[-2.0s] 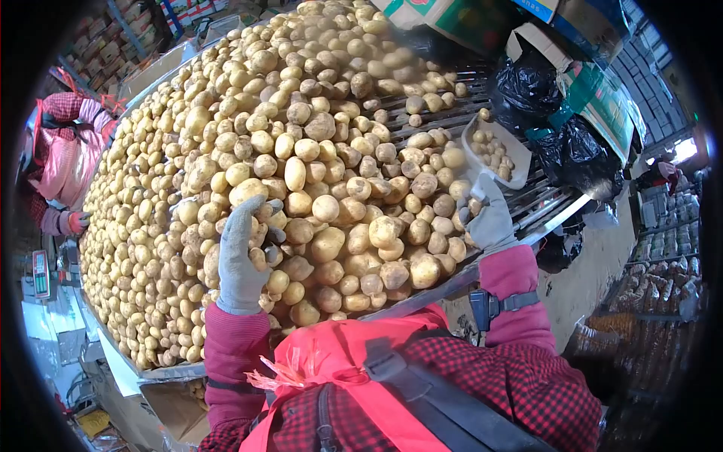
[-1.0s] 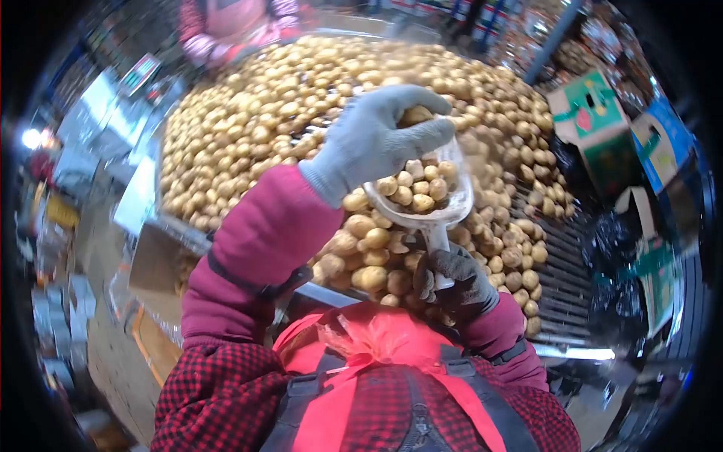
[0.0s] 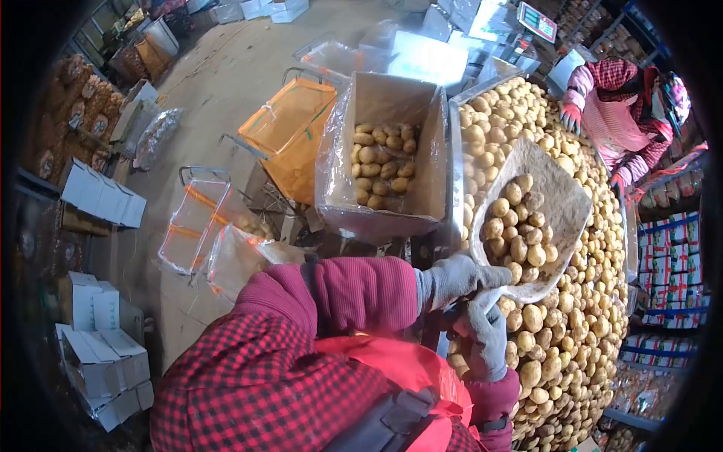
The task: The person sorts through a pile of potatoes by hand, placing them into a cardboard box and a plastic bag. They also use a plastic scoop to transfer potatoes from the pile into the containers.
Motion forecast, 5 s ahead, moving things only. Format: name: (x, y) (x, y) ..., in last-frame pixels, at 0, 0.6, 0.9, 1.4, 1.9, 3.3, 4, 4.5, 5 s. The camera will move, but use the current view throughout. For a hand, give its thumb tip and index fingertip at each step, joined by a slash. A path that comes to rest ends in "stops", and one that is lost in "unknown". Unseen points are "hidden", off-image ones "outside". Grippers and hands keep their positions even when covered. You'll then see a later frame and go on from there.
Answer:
white plastic scoop: (529, 220) (399, 118) (326, 76) (331, 60) (346, 35) outside outside outside hidden
left hand: (511, 269)/(510, 278) (390, 151)/(399, 166) (336, 92)/(342, 101) (329, 63)/(324, 67) (346, 55)/(349, 61) (526, 406)/(544, 397) (480, 395)/(506, 391) (385, 422)/(402, 414) (324, 409)/(329, 395)
right hand: (474, 308)/(466, 318) (498, 277)/(481, 272) (511, 271)/(497, 268) (482, 281)/(499, 261) (520, 271)/(509, 263) outside (530, 432)/(540, 424) (534, 426)/(542, 418) (535, 424)/(542, 418)

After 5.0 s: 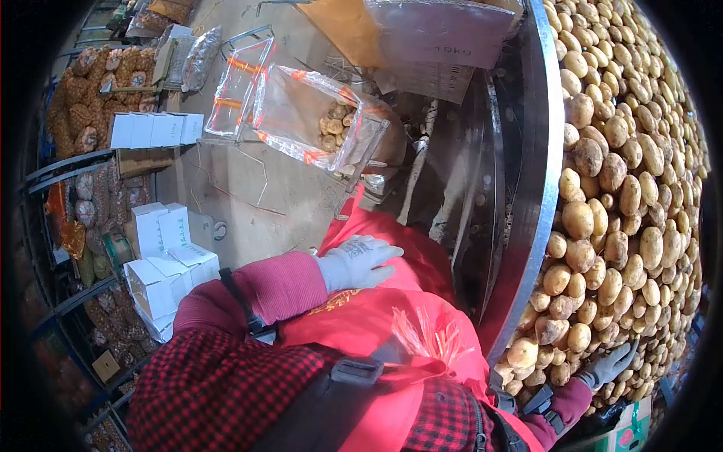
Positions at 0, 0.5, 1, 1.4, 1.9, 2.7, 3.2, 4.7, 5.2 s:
clear striped bag of brown potatoes: (322, 122) (322, 122) (322, 122) (322, 122) (322, 122) (322, 122) (322, 122) (315, 109) (313, 104)
rusty metal bag stand: (367, 158) (367, 158) (367, 158) (367, 158) (367, 158) (367, 158) (367, 158) (335, 133) (320, 111)
left hand: (387, 273)/(397, 254) (348, 252)/(356, 237) (251, 188)/(258, 182) (210, 136)/(210, 138) (220, 124)/(216, 120) (217, 126)/(213, 121) (251, 164)/(256, 157) (360, 127)/(361, 125) (342, 119)/(349, 113)
right hand: (631, 345)/(637, 339) (663, 340)/(670, 342) (469, 88)/(491, 71) (253, 38)/(265, 17) (279, 23)/(286, 20) (257, 26)/(262, 16) (405, 106)/(422, 102) (371, 118)/(374, 114) (374, 109)/(372, 110)

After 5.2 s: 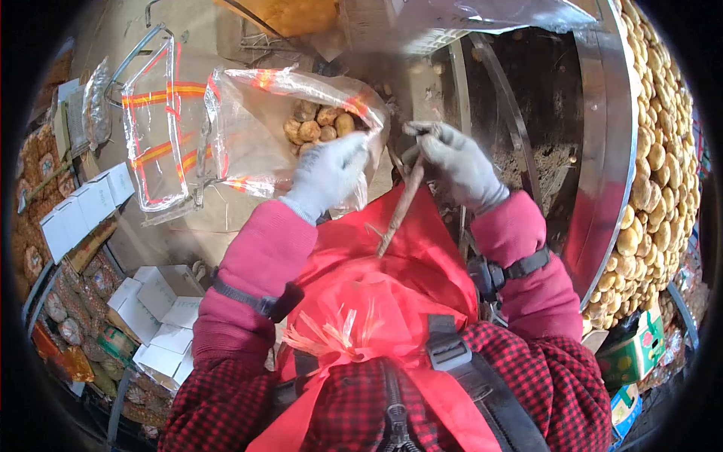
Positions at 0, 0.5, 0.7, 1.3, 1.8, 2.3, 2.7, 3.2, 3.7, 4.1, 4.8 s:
rusty metal bag stand: (403, 203) (450, 226) (450, 226) (450, 226) (450, 226) (432, 190) (390, 219) (398, 222) (396, 210) (422, 208) (421, 196)
left hand: (359, 148)/(360, 134) (400, 174)/(367, 128) (392, 171)/(388, 150) (428, 178)/(377, 130) (435, 173)/(378, 116) (441, 179)/(390, 113) (405, 148)/(393, 133) (396, 149)/(387, 148) (388, 157)/(388, 148) (388, 155)/(387, 152) (392, 169)/(389, 164)
right hand: (425, 139)/(407, 131) (485, 100)/(471, 84) (429, 130)/(374, 111) (420, 104)/(414, 98) (405, 118)/(403, 111) (444, 141)/(439, 139) (426, 144)/(420, 134) (431, 149)/(416, 156) (425, 136)/(409, 137) (440, 224)/(432, 208) (376, 242)/(380, 243)

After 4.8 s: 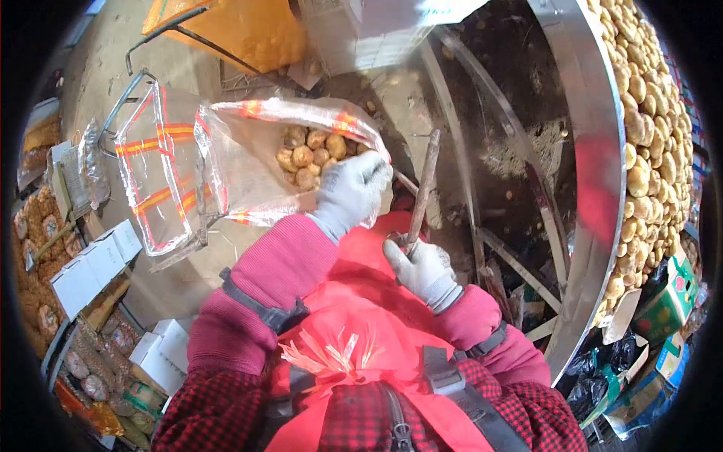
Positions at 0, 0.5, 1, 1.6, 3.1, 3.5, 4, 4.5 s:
clear striped bag of brown potatoes: (288, 156) (287, 153) (291, 145) (298, 149) (296, 169) (299, 172) (299, 169) (300, 165)
rusty metal bag stand: (424, 192) (404, 178) (411, 176) (414, 174) (401, 181) stops
left hand: (388, 170)/(385, 166) (381, 150)/(385, 138) (384, 136)/(390, 126) (356, 201)/(351, 161) (353, 246)/(356, 235) (353, 251)/(355, 237) stops
right hand: (387, 247)/(392, 249) (366, 243)/(378, 252) (368, 238)/(365, 248) (371, 235)/(367, 248) (366, 241)/(374, 255) (362, 241)/(371, 254) (362, 243)/(370, 257) (363, 247)/(366, 256)

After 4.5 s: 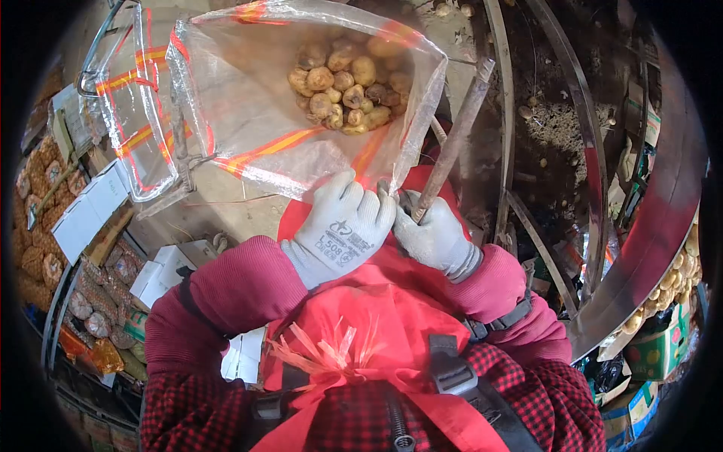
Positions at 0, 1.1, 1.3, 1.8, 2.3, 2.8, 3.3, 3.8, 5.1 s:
rusty metal bag stand: (454, 138) (478, 141) (455, 157) (455, 181) (463, 195) (427, 173) (390, 152) (398, 162) hidden
left hand: (369, 215)/(378, 194) (358, 221)/(373, 188) (320, 238)/(316, 203) (292, 244)/(288, 213) (387, 281)/(385, 223) (401, 219)/(387, 186) (359, 208)/(355, 185) (371, 218)/(361, 187) unknown
right hand: (387, 210)/(388, 219) (402, 214)/(399, 232) (375, 226)/(368, 233) (375, 223)/(369, 224) (528, 264)/(524, 230) unknown

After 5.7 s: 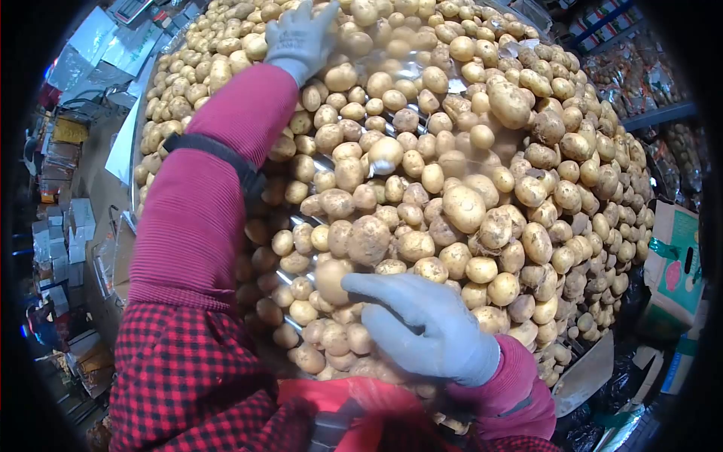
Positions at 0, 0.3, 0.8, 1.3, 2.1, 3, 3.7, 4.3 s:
large oval potato: (336, 280) (301, 289) (301, 289) hidden hidden hidden hidden hidden
oval yellow potato: (508, 105) (508, 105) (508, 105) (417, 130) (205, 431) hidden hidden hidden
rough brown potato: hidden hidden hidden hidden hidden hidden (368, 227) (333, 184)
left hand: (327, 37)/(336, 4) (319, 62)/(323, 27) (300, 103)/(301, 66) (441, 145)/(439, 110) (200, 432)/(198, 428) (230, 370)/(203, 349) (297, 255)/(313, 233) (338, 194)/(352, 167)
right hand: (372, 319)/(356, 282) (372, 314)/(357, 278) (368, 309)/(351, 278) (370, 307)/(350, 283) (376, 278)/(366, 241) (362, 295)/(347, 271) (473, 257)/(436, 213) (488, 258)/(456, 210)

